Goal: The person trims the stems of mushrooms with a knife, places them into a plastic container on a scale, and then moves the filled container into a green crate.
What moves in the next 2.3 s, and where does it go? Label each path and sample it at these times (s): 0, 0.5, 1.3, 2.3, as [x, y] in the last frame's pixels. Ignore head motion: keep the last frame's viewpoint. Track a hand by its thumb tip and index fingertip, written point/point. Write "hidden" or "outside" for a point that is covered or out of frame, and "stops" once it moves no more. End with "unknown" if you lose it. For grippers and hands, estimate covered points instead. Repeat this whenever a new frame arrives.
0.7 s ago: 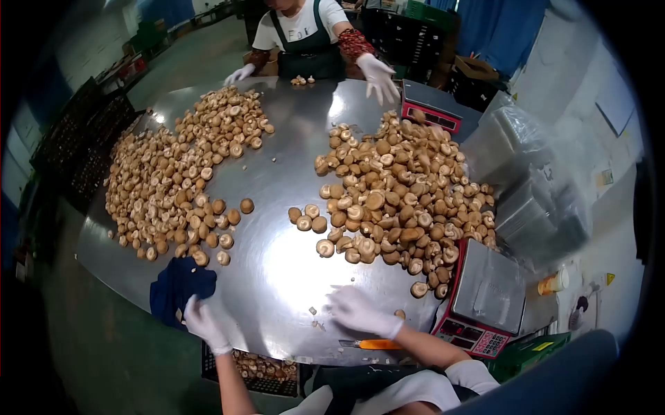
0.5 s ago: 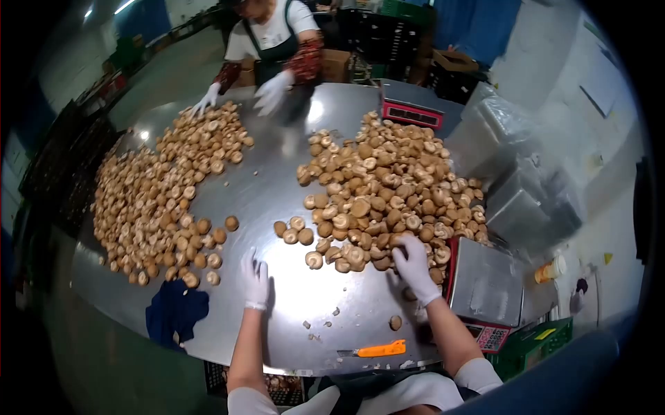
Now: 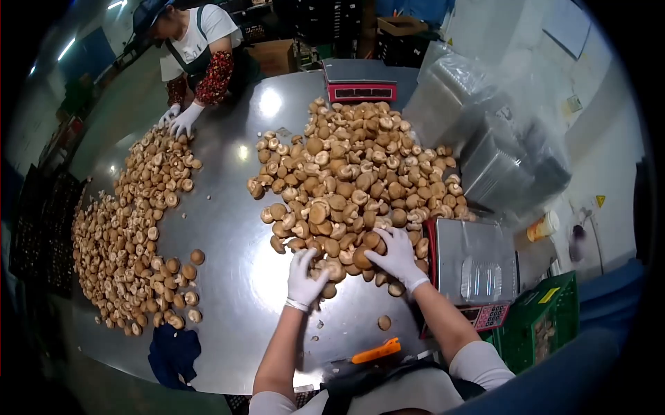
handful of brown mushrooms: [332, 272] [335, 318] [344, 317] [325, 331]
left hand: [326, 271]/[314, 252] [344, 334]/[328, 309] [352, 328]/[344, 308] [294, 320]/[323, 307]
right hand: [368, 255]/[377, 231] [372, 323]/[372, 303] [371, 314]/[376, 286] [379, 308]/[378, 289]

